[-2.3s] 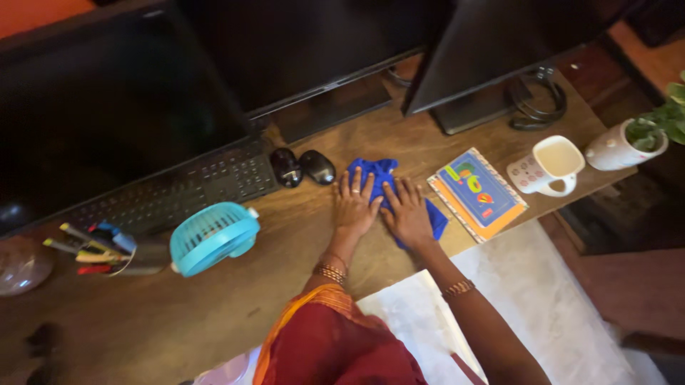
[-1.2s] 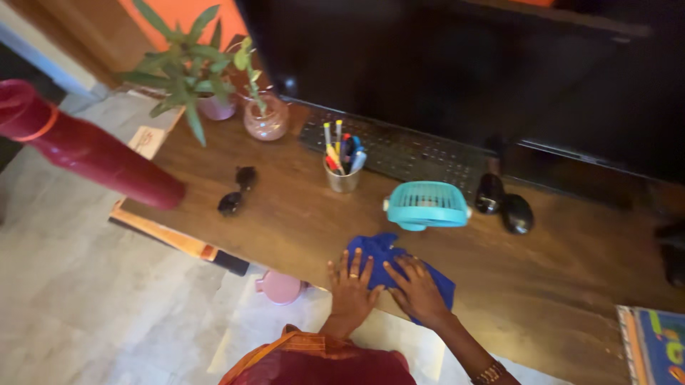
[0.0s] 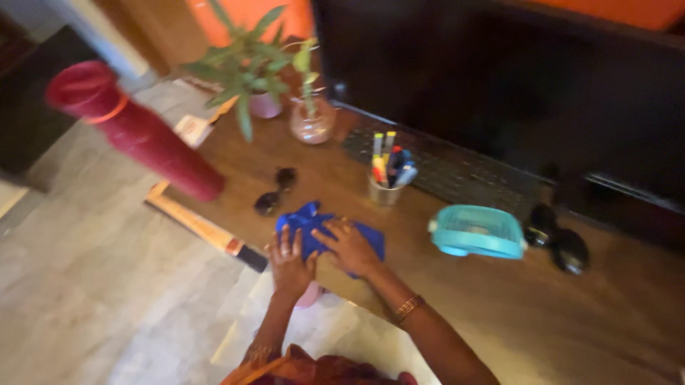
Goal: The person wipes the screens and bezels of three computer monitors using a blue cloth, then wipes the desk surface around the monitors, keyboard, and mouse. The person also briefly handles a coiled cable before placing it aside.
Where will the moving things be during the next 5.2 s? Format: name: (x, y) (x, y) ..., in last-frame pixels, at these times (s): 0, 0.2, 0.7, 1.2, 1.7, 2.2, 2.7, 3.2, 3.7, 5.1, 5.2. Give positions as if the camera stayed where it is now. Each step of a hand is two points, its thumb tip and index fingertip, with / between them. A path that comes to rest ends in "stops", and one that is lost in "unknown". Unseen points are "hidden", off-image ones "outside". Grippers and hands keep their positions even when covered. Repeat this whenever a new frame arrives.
blue cloth: (326, 237) (340, 257) (441, 320) (642, 384) outside outside outside (639, 380) outside outside outside
left hand: (316, 254)/(297, 230) (327, 276)/(311, 248) (421, 335)/(411, 301) (613, 363)/(639, 348) outside outside outside (633, 368)/(634, 342) (593, 380)/(598, 353) outside/(573, 368) outside/(566, 368)
right hand: (326, 256)/(314, 232) (339, 276)/(328, 253) (440, 353)/(436, 319) outside/(656, 382) (664, 353)/outside outside (656, 355)/outside outside/(638, 373) outside outside outside

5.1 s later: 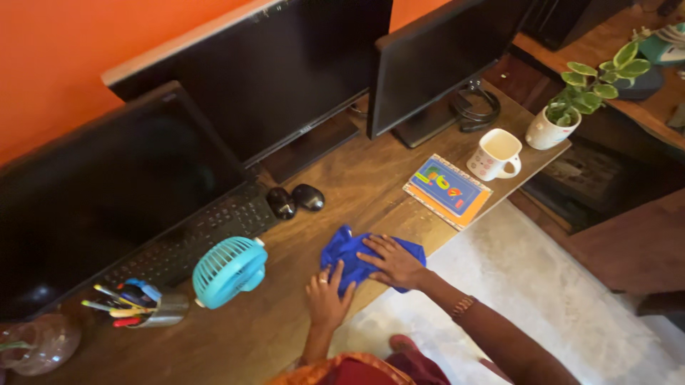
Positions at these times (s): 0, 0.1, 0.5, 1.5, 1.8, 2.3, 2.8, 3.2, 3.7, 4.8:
blue cloth: (366, 260) (364, 261) (362, 262) (364, 271) (361, 274) (335, 258) (334, 295) (297, 321) (239, 352) outside
left hand: (352, 283)/(340, 260) (347, 284)/(337, 265) (334, 282)/(328, 270) (347, 288)/(334, 266) (341, 296)/(329, 282) (329, 272)/(319, 256) (326, 318)/(315, 300) (291, 345)/(279, 327) (235, 380)/(218, 366) outside
right hand: (371, 277)/(358, 253) (369, 280)/(357, 255) (367, 285)/(353, 261) (370, 284)/(360, 263) (365, 281)/(358, 261) (330, 264)/(328, 240) (328, 308)/(324, 281) (294, 333)/(288, 307) (237, 369)/(226, 342) outside/(117, 384)

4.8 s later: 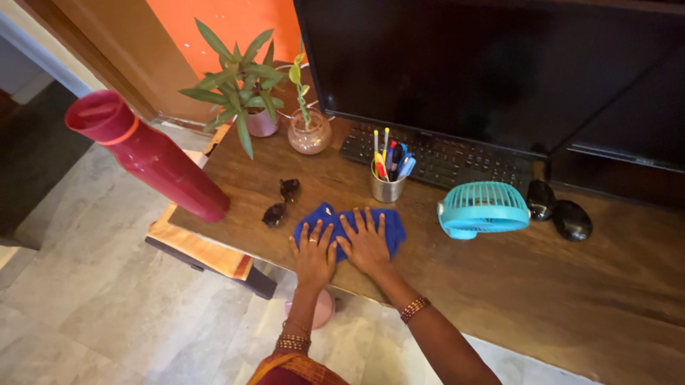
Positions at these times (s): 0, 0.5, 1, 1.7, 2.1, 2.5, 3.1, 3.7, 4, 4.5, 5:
blue cloth: (349, 232) (347, 224) (401, 275) (433, 236) (435, 244) (462, 304) (591, 304) (656, 315) (660, 305) (665, 298) (660, 321)
left hand: (335, 243)/(330, 226) (334, 238)/(330, 219) (385, 275)/(380, 249) (430, 225)/(425, 203) (425, 239)/(419, 218) (450, 300)/(441, 273) (579, 300)/(565, 268) (651, 329)/(633, 291) (657, 320)/(642, 284) (663, 315)/(646, 280) (656, 338)/(646, 302)
right hand: (339, 240)/(343, 217) (338, 233)/(342, 210) (390, 291)/(403, 260) (418, 261)/(440, 233) (423, 275)/(438, 244) (464, 343)/(469, 306) (600, 336)/(627, 322) (653, 310)/outside (657, 301)/outside (664, 293)/outside (661, 319)/outside

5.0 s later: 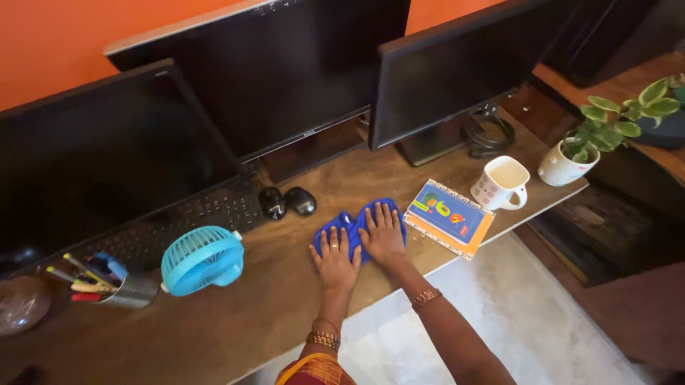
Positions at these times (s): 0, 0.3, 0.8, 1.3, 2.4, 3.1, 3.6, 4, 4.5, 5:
blue cloth: (359, 233) (360, 255) (366, 271) (365, 276) (198, 361) (250, 328) (334, 280) (351, 273) (298, 309) (236, 348)
blue and orange notebooks: (448, 218) (450, 226) (453, 221) (448, 222) (434, 236) stops
left hand: (358, 247)/(342, 229) (361, 272)/(343, 253) (354, 287)/(338, 265) (354, 288)/(336, 266) (193, 376)/(166, 355) (244, 338)/(218, 322) (331, 283)/(311, 264) (346, 282)/(326, 260) (292, 322)/(272, 301) (228, 363)/(206, 342)
right hand: (361, 230)/(369, 207) (361, 253)/(368, 229) (398, 269)/(405, 244) (434, 246)/(438, 228) (212, 359)/(214, 328) (267, 327)/(265, 300) (348, 276)/(348, 249) (359, 270)/(360, 245) (315, 307)/(315, 280) (257, 369)/(250, 337)

